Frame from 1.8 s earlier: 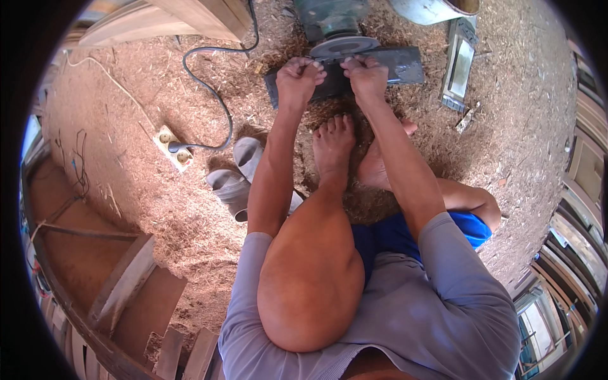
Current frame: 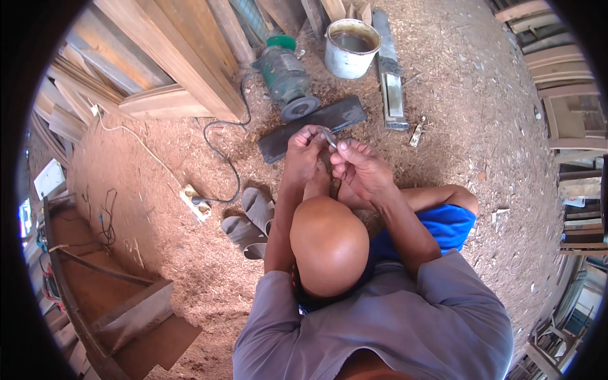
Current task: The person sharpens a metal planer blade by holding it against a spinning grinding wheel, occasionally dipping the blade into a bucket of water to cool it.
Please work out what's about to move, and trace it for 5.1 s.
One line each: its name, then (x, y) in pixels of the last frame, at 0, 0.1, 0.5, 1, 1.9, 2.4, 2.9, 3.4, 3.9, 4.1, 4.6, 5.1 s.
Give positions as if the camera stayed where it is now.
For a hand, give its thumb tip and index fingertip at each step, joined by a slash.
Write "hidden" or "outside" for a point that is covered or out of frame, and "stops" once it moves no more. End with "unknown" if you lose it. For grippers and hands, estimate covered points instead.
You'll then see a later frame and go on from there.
slotted metal planer blade: (330, 139) (330, 138) (330, 141) (331, 142) (322, 152) (320, 154) (319, 154) (320, 150) (324, 147) (332, 147) (329, 154) (335, 152)
left hand: (324, 134)/(327, 131) (325, 135)/(328, 132) (325, 136)/(329, 134) (326, 135)/(329, 135) (303, 138)/(320, 125) (304, 142)/(320, 133) (302, 144)/(321, 130) (317, 157)/(334, 148) (317, 149)/(330, 137) (326, 147)/(325, 139) (306, 136)/(318, 136) (316, 150)/(321, 138)
right hand: (343, 145)/(336, 149) (342, 143)/(339, 150) (342, 142)/(337, 149) (342, 143)/(336, 149) (335, 159)/(333, 155) (334, 161)/(331, 159) (333, 162)/(329, 160) (332, 157)/(329, 156) (335, 156)/(333, 155) (340, 157)/(337, 154) (339, 163)/(336, 161) (341, 149)/(339, 145)

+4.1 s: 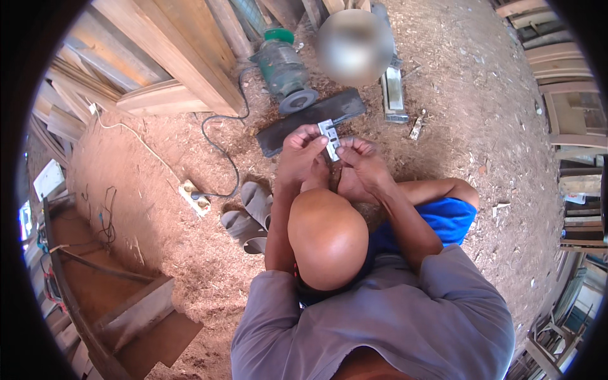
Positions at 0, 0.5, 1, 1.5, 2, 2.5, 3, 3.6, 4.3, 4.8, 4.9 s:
slotted metal planer blade: (331, 140) (328, 147) (334, 145) (370, 27) (365, 36) (361, 31) (357, 23) (309, 82) (299, 140) (294, 146) (291, 148)
left hand: (325, 140)/(324, 132) (304, 130)/(316, 129) (315, 143)/(319, 132) (307, 159)/(313, 149) (313, 166)/(317, 158) (315, 168)/(318, 160) (314, 165)/(318, 160) (302, 152)/(300, 145) (284, 133)/(287, 135) (272, 138)/(293, 131) (270, 140)/(291, 133)
right hand: (339, 150)/(336, 147) (337, 156)/(335, 154) (340, 142)/(337, 138) (370, 27)/(372, 27) (363, 39)/(365, 35) (361, 43)/(364, 39) (355, 18)/(361, 17) (313, 84)/(315, 83) (309, 143)/(308, 144) (304, 147)/(301, 152) (302, 150)/(299, 155)

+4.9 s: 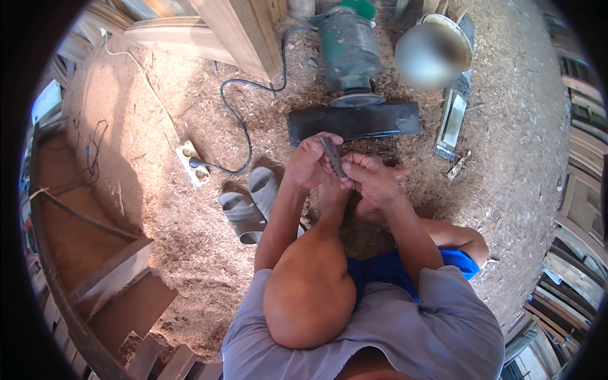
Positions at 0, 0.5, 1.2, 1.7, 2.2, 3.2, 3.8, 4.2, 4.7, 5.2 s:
slotted metal planer blade: (333, 157) (329, 156) (324, 150) (327, 147) (335, 142) (351, 126) (344, 112) stops
left hand: (312, 141)/(338, 138) (307, 145)/(334, 137) (320, 160)/(339, 146) (313, 139)/(320, 124) (328, 138)/(331, 134) (338, 129)/(334, 129) (330, 117)/(325, 117) (330, 115)/(326, 115) stops
right hand: (345, 164)/(339, 167) (341, 163)/(335, 166) (336, 156)/(326, 154) (337, 154)/(331, 155) (344, 154)/(342, 146) (366, 129)/(366, 129) (356, 115)/(357, 115) stops

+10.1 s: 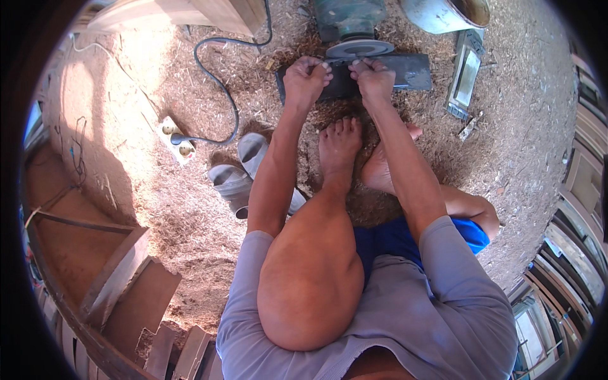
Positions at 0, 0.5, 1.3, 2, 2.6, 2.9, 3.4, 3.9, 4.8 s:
slotted metal planer blade: (340, 63) (335, 63) (378, 112) (416, 131) (411, 128) (411, 130) (410, 134) (406, 138) (408, 133)
left hand: (324, 64)/(324, 66) (320, 64)/(320, 65) (365, 90)/(365, 80) (407, 117)/(408, 115) (402, 116)/(402, 116) (401, 116)/(401, 117) (401, 121)/(411, 113) (394, 111)/(406, 112) (394, 113)/(397, 113)
right hand: (355, 61)/(356, 61) (352, 63)/(351, 65) (398, 143)/(398, 131) (430, 161)/(431, 153) (426, 156)/(426, 148) (427, 154)/(425, 147) (414, 148)/(414, 144) (414, 154)/(410, 148) (428, 155)/(422, 151)

